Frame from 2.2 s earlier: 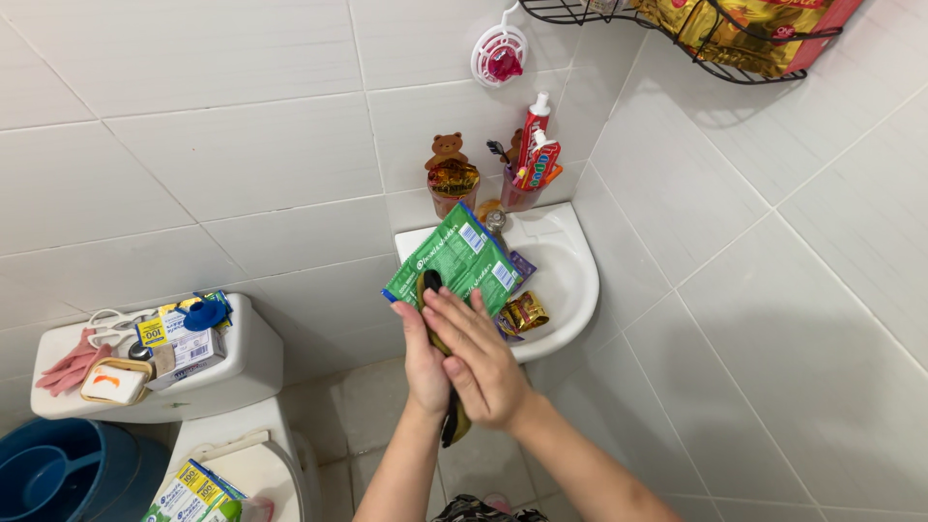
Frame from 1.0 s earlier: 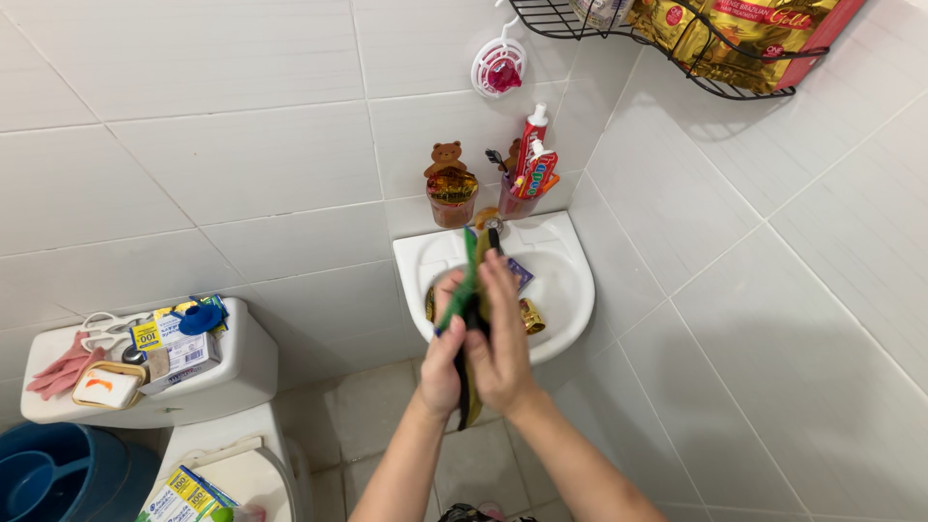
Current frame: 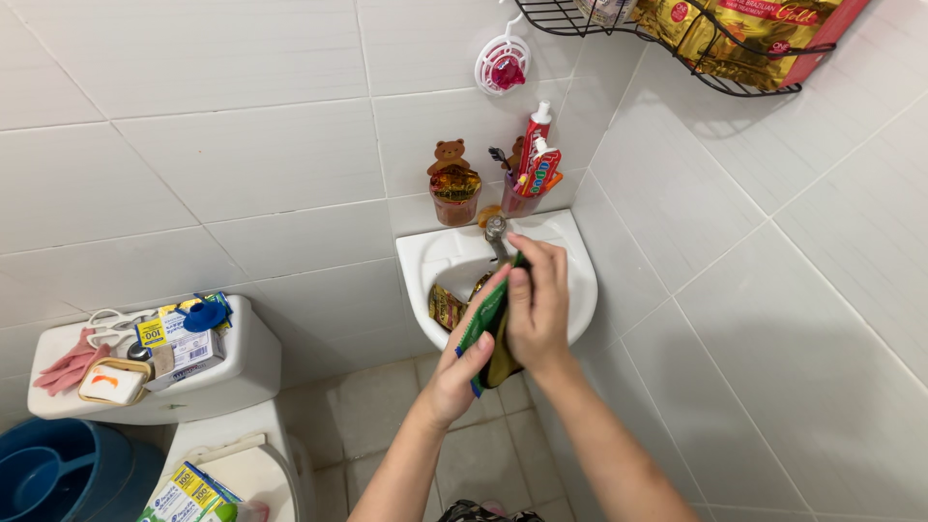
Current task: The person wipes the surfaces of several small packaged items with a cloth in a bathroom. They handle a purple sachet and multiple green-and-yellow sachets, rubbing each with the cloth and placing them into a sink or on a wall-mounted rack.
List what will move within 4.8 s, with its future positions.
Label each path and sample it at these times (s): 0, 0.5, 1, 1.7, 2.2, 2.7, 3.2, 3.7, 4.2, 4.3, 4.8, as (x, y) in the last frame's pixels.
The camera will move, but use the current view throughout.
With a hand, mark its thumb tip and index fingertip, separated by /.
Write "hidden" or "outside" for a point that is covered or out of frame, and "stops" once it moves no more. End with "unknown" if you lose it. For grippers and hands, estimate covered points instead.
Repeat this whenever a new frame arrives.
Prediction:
olive and black cloth: (503, 336) (531, 324) (504, 323) (461, 358) (485, 349) (508, 358) (528, 343) (514, 323) (478, 317) (471, 312) (489, 316)
green Head & Shoulders twin sachet: (484, 319) (505, 344) (483, 334) (496, 292) (488, 289) (490, 330) (488, 333) (435, 311) (387, 319) (387, 320) (413, 326)
left hand: (490, 335)/(504, 271) (428, 308)/(517, 288) (459, 292)/(500, 256) (418, 264)/(484, 231) (457, 285)/(480, 235) (472, 292)/(503, 247) (463, 286)/(505, 255) (382, 271)/(426, 238) (328, 279)/(376, 245) (327, 278)/(378, 245) (362, 277)/(410, 247)
right hand: (517, 269)/(513, 238) (540, 248)/(533, 264) (492, 286)/(511, 236) (464, 359)/(447, 307) (483, 324)/(474, 270) (517, 277)/(523, 235) (528, 256)/(519, 272) (509, 263)/(505, 270) (478, 278)/(481, 273) (465, 284)/(466, 276) (425, 395)/(437, 336)

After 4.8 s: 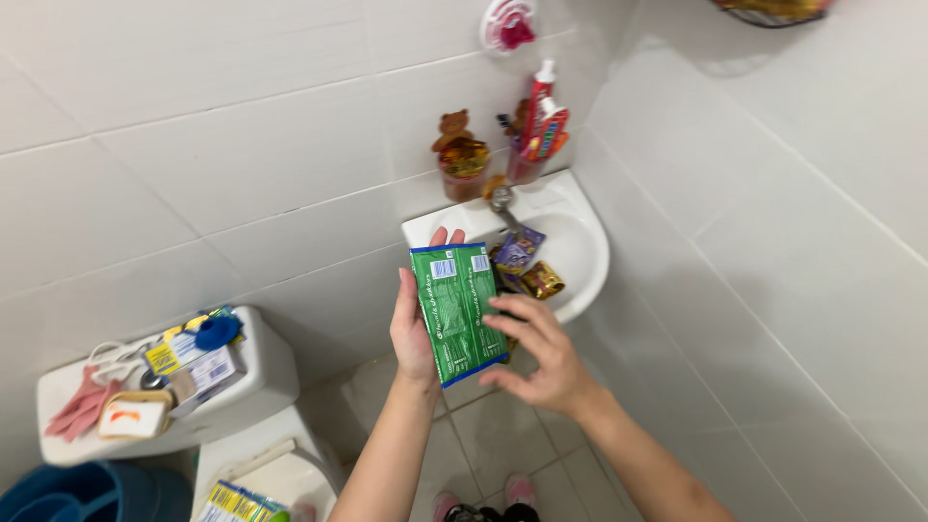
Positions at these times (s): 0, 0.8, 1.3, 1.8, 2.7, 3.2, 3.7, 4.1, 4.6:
green Head & Shoulders twin sachet: (460, 312) (693, 343) (786, 339) (755, 323) (707, 307) (763, 277) (899, 195) outside outside
left hand: (400, 267)/(443, 229) (621, 285)/(626, 269) (747, 353)/(702, 270) (712, 318)/(731, 279) (656, 280)/(674, 255) (709, 248)/(726, 227) (807, 172)/(840, 141) (908, 60)/outside outside
right hand: (482, 381)/(488, 319) (722, 361)/(751, 329) (820, 368)/(850, 328) (788, 364)/(808, 332) (750, 352)/(766, 328) (801, 329)/(823, 301) outside outside outside

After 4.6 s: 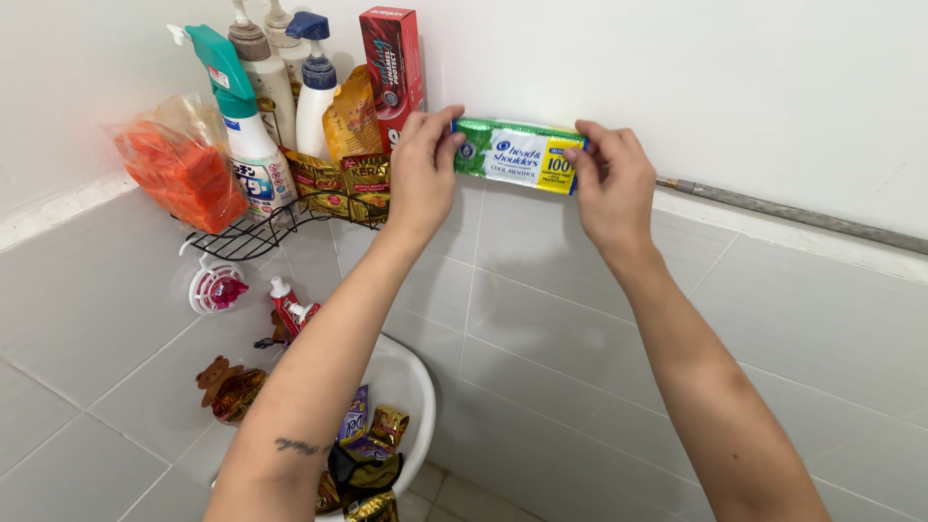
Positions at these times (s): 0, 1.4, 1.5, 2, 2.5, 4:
green Head & Shoulders twin sachet: (518, 155) (507, 166) (504, 168) (497, 162) (486, 156) (519, 154)
left hand: (456, 133)/(459, 107) (481, 208)/(462, 158) (487, 219)/(465, 168) (484, 223)/(463, 175) (475, 207)/(444, 165) (430, 342)/(410, 302)
right hand: (571, 148)/(577, 124) (541, 188)/(544, 164) (542, 204)/(547, 175) (515, 215)/(538, 174) (500, 214)/(521, 172) (467, 353)/(463, 330)

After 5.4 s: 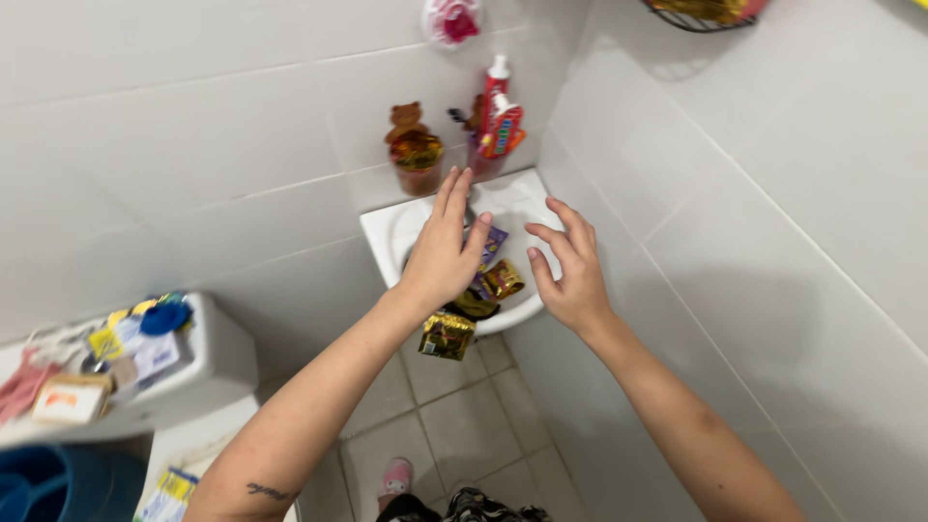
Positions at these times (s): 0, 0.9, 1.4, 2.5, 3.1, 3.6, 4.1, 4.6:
left hand: (488, 216)/(468, 167) (220, 318)/(176, 277) (30, 445)/outside outside outside outside outside outside
right hand: (532, 250)/(529, 228) (326, 303)/(310, 284) (217, 377)/(197, 364) outside outside outside/(229, 512) outside/(239, 512) outside

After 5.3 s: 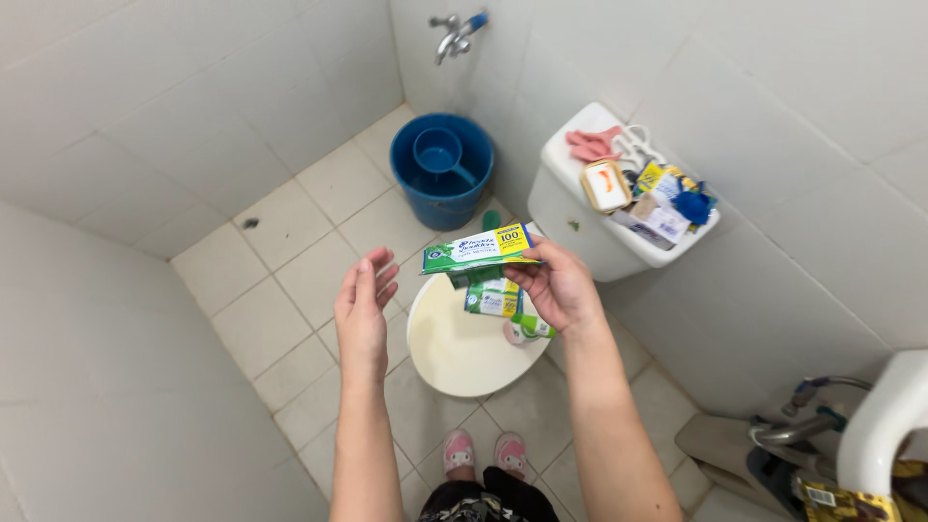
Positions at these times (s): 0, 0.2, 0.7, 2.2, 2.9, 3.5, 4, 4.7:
olive and black cloth: (776, 476) (776, 476) (776, 476) (776, 476) (904, 485) outside outside outside
long Head & Shoulders sachet strip: (480, 255) (509, 255) (582, 324) (821, 384) (869, 377) (908, 360) outside outside
left hand: (363, 265)/(383, 252) (401, 269)/(425, 267) (469, 246)/(551, 264) (880, 370)/(910, 364) (891, 384)/(917, 367) outside outside outside
right hand: (531, 249)/(513, 234) (574, 251)/(554, 230) (681, 327)/(641, 285) (899, 501)/(888, 478) (820, 444)/(839, 448) outside outside outside

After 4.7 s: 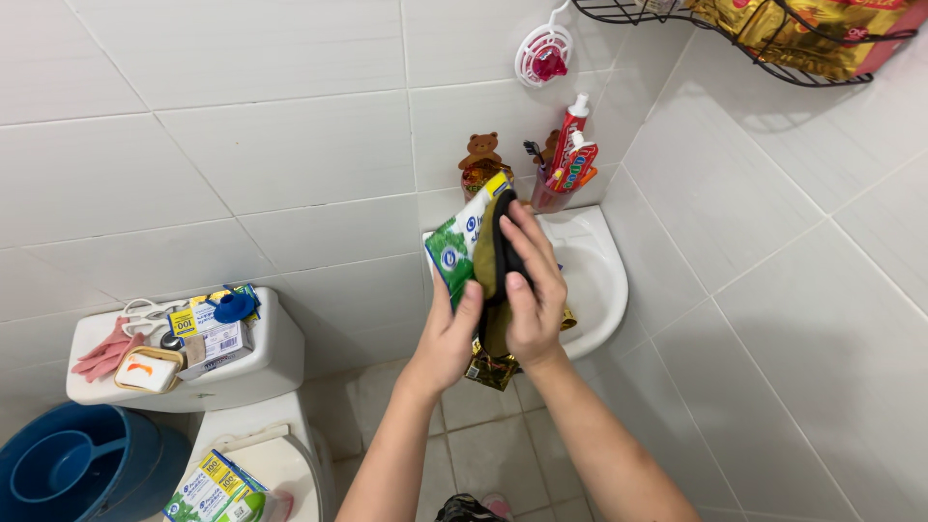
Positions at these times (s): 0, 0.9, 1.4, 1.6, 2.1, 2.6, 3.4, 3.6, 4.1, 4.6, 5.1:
olive and black cloth: (497, 261) (458, 310) (473, 300) (481, 294) (448, 293) (477, 308) (498, 298) (466, 310) (502, 313) (512, 308) (474, 341)
long Head & Shoulders sachet strip: (461, 249) (486, 246) (510, 265) (518, 273) (480, 245) (494, 253) (473, 300) (482, 255) (486, 302) (482, 296) (488, 255)
left hand: (473, 281)/(463, 239) (417, 245)/(475, 226) (450, 275)/(486, 243) (458, 282)/(490, 254) (400, 249)/(471, 229) (435, 268)/(481, 236) (446, 268)/(502, 232) (413, 262)/(462, 205) (480, 312)/(488, 217) (472, 308)/(484, 215) (421, 256)/(453, 187)
right hand: (512, 273)/(507, 220) (462, 348)/(457, 300) (475, 295)/(463, 242) (479, 266)/(462, 225) (455, 331)/(448, 283) (469, 303)/(467, 246) (495, 276)/(508, 218) (472, 324)/(474, 267) (497, 285)/(512, 225) (506, 273)/(527, 218) (481, 363)/(476, 309)

